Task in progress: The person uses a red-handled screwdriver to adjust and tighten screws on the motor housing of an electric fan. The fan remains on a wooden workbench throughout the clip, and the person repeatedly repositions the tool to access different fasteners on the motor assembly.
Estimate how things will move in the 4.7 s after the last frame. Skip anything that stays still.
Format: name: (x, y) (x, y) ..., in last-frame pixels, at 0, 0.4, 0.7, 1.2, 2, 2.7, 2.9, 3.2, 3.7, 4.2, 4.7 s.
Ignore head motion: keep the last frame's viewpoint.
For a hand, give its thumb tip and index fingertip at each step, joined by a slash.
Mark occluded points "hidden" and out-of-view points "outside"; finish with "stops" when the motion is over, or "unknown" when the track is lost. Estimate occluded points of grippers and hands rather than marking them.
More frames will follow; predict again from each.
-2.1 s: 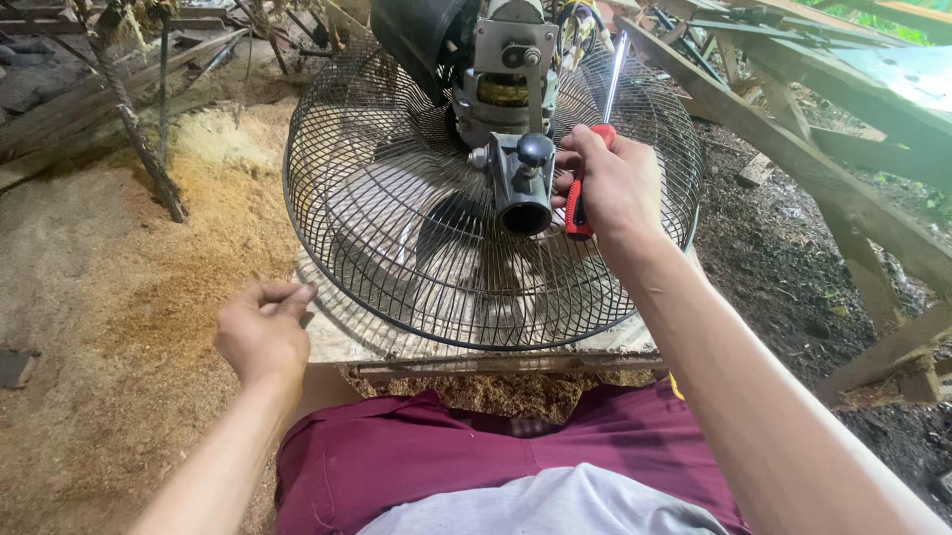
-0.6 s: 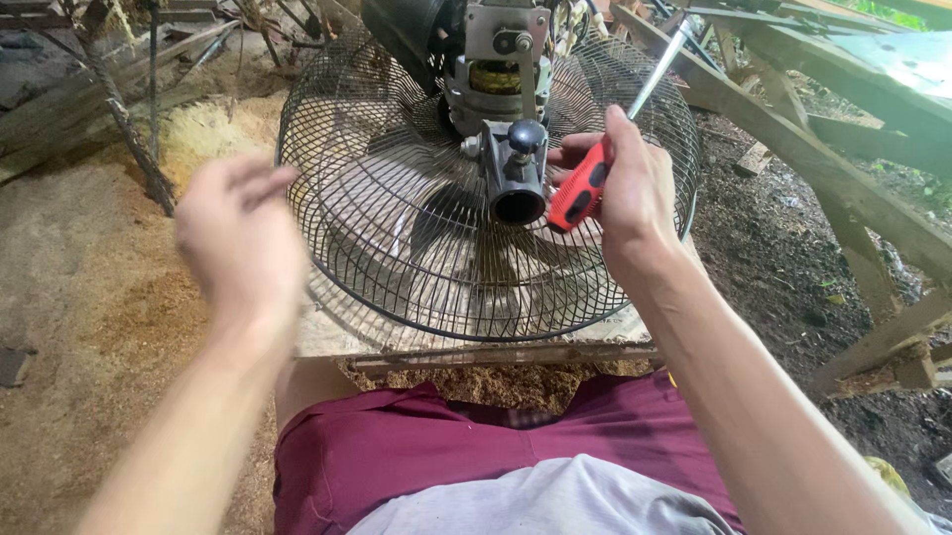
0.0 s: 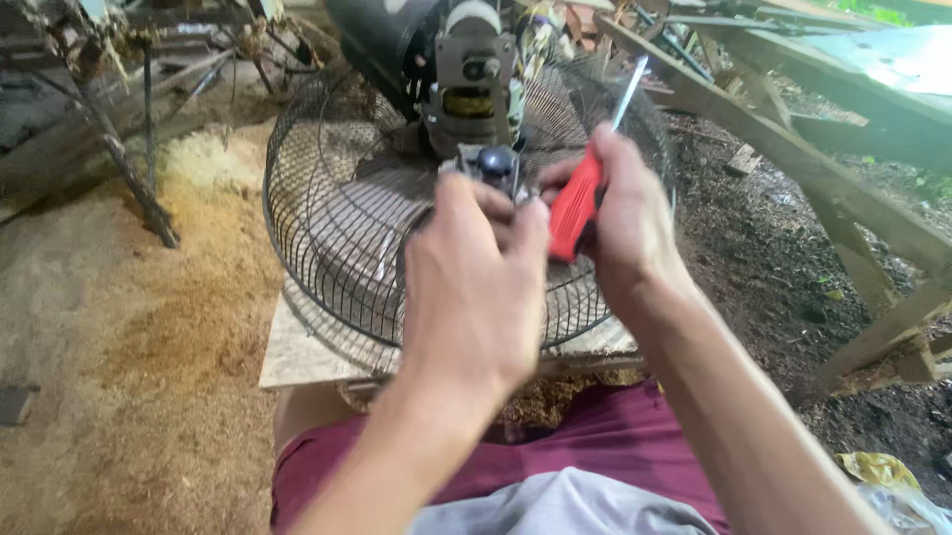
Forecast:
red-handled screwdriver: (592, 166) (538, 198) (525, 216) (529, 223) (527, 226) (532, 212) (552, 203) (548, 205) (534, 204) stops
small metal screw: hidden hidden hidden hidden hidden (576, 101) (525, 94) (512, 102) (510, 104) (516, 90) (510, 99)
left hand: (541, 193)/(510, 214) (541, 237)/(525, 248) (524, 261)/(500, 281) (530, 264)/(508, 292) (527, 264)/(511, 290) (520, 250)/(523, 254) (528, 244)/(529, 284) (526, 244)/(531, 284) (518, 244)/(523, 249) stops
right hand: (610, 127)/(551, 177) (581, 189)/(542, 245) (678, 215)/(660, 223) (670, 258)/(673, 253) (666, 258)/(676, 264) (578, 109)/(573, 103) (529, 102)/(530, 99) (519, 103)/(514, 104) (518, 107)/(516, 110) (516, 99)/(520, 82) (514, 105)/(523, 106)

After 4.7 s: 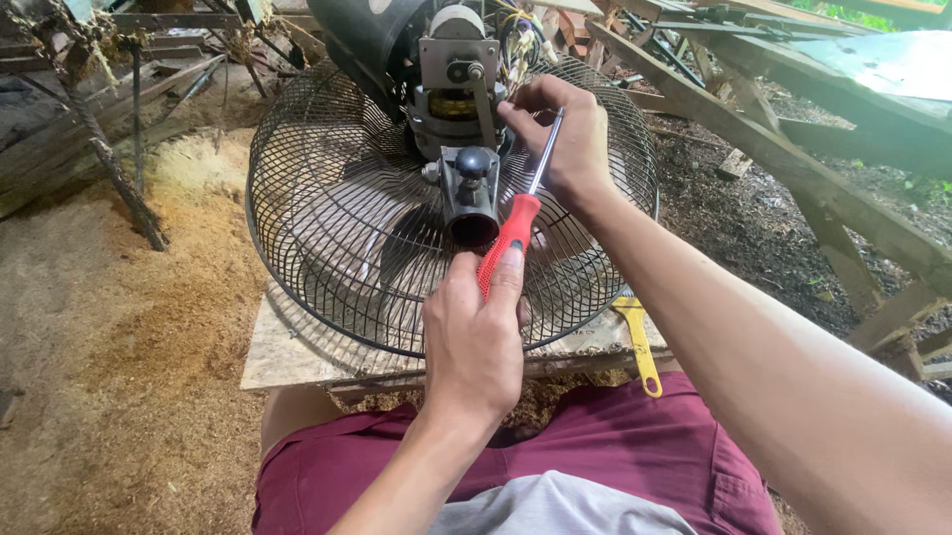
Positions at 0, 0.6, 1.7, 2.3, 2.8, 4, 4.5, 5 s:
red-handled screwdriver: (524, 211) (525, 214) (524, 214) (523, 213) (524, 207) (510, 94) (556, 45) outside
left hand: (509, 248)/(518, 257) (511, 250)/(520, 259) (513, 249)/(521, 256) (511, 248)/(519, 258) (519, 241)/(514, 240) (441, 115)/(456, 119) (425, 161)/(437, 159) (427, 155)/(436, 148)
right hand: (506, 108)/(514, 109) (508, 117)/(518, 114) (503, 114)/(509, 114) (506, 114)/(515, 113) (504, 109)/(510, 109) (522, 147)/(514, 144) (538, 102)/(546, 75) (549, 19)/outside

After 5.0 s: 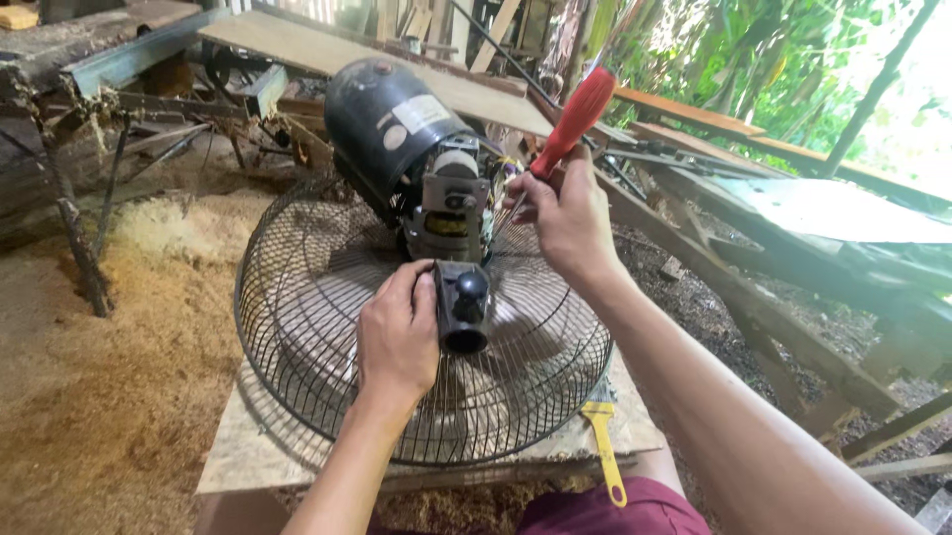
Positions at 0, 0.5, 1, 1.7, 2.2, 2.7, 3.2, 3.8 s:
red-handled screwdriver: (553, 152) (538, 143) (531, 146) (533, 140) (524, 136) (529, 141) (527, 136) (518, 135)
right hand: (531, 176)/(542, 155) (515, 164)/(527, 151) (512, 166)/(523, 151) (512, 160)/(532, 147) (500, 164)/(524, 142) (493, 155)/(544, 103) (522, 109)/(575, 42) (535, 72)/(542, 32)

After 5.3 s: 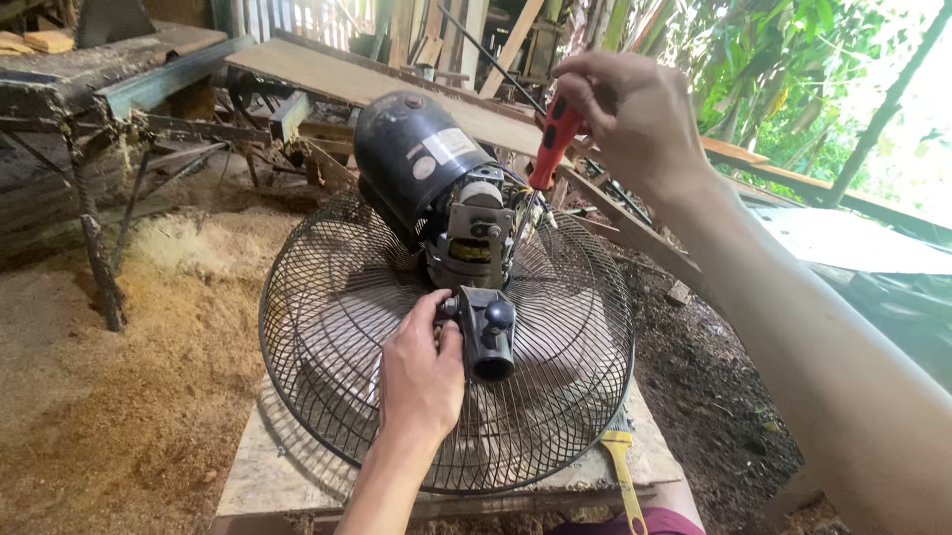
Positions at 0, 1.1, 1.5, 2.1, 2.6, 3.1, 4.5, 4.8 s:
left hand: (451, 325)/(446, 291) (450, 321)/(445, 295) (451, 318)/(446, 296) (450, 318)/(447, 296) (453, 267)/(450, 241) (553, 155)/(561, 141) (545, 179)/(553, 167) (543, 182)/(554, 169)
right hand: (574, 87)/(561, 85) (570, 99)/(557, 76) (587, 112)/(554, 91) (569, 97)/(559, 86) (573, 94)/(559, 77) (576, 108)/(566, 87) (542, 133)/(570, 98) (553, 141)/(570, 104)

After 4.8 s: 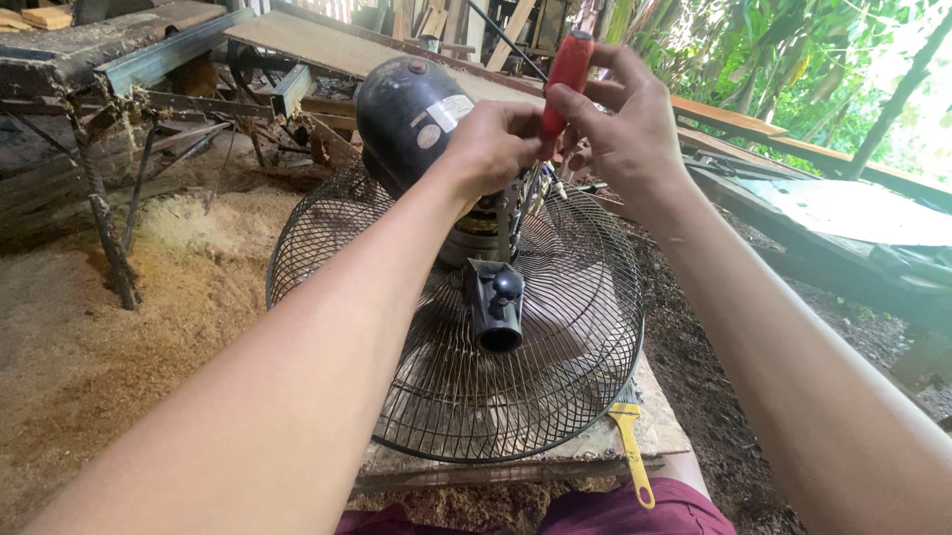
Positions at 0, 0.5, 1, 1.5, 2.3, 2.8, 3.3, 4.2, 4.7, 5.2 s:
left hand: (548, 147)/(559, 134) (557, 146)/(557, 131) (562, 143)/(566, 132) (558, 159)/(557, 146) (532, 149)/(548, 146) (527, 154)/(545, 148) (533, 151)/(536, 150) (522, 151)/(537, 148) (531, 148)/(542, 148) (525, 148)/(544, 145)
right hand: (557, 100)/(576, 61) (561, 76)/(580, 19) (565, 76)/(578, 33) (544, 99)/(557, 98) (532, 125)/(554, 111) (550, 125)/(548, 114) (551, 126)/(539, 115) (549, 128)/(547, 98) (544, 120)/(541, 104) (546, 120)/(538, 108)

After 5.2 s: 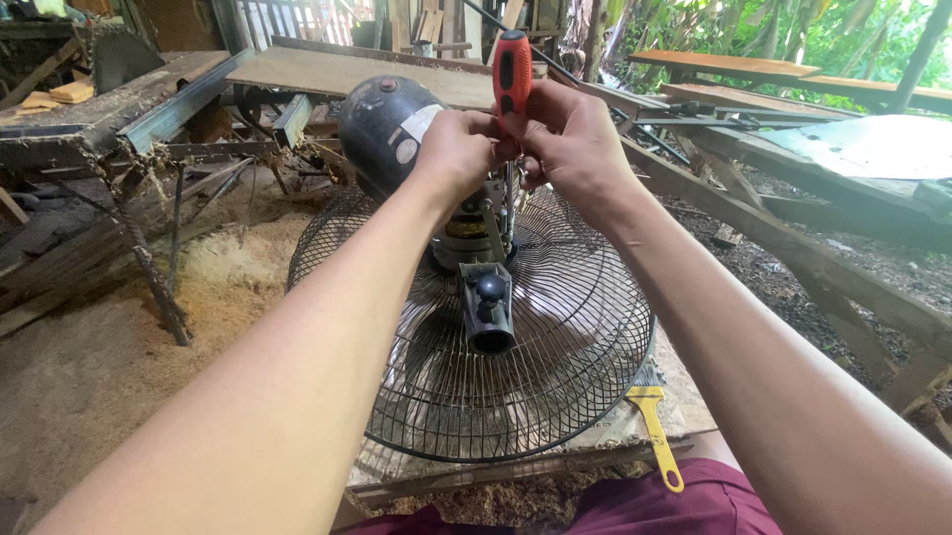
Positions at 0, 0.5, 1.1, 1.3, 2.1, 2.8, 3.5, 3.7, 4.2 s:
left hand: (500, 148)/(519, 141) (502, 146)/(518, 141) (501, 149)/(524, 142) (501, 157)/(519, 143) (511, 147)/(520, 138) (511, 159)/(523, 143) (519, 148)/(525, 143) (513, 152)/(518, 138) (518, 145)/(518, 136)
right hand: (506, 120)/(500, 107) (509, 121)/(520, 102) (500, 122)/(495, 107) (496, 125)/(514, 108) (505, 110)/(498, 113) (512, 117)/(507, 105) (515, 119)/(517, 108) (517, 116)/(514, 103) (518, 136)/(517, 118)

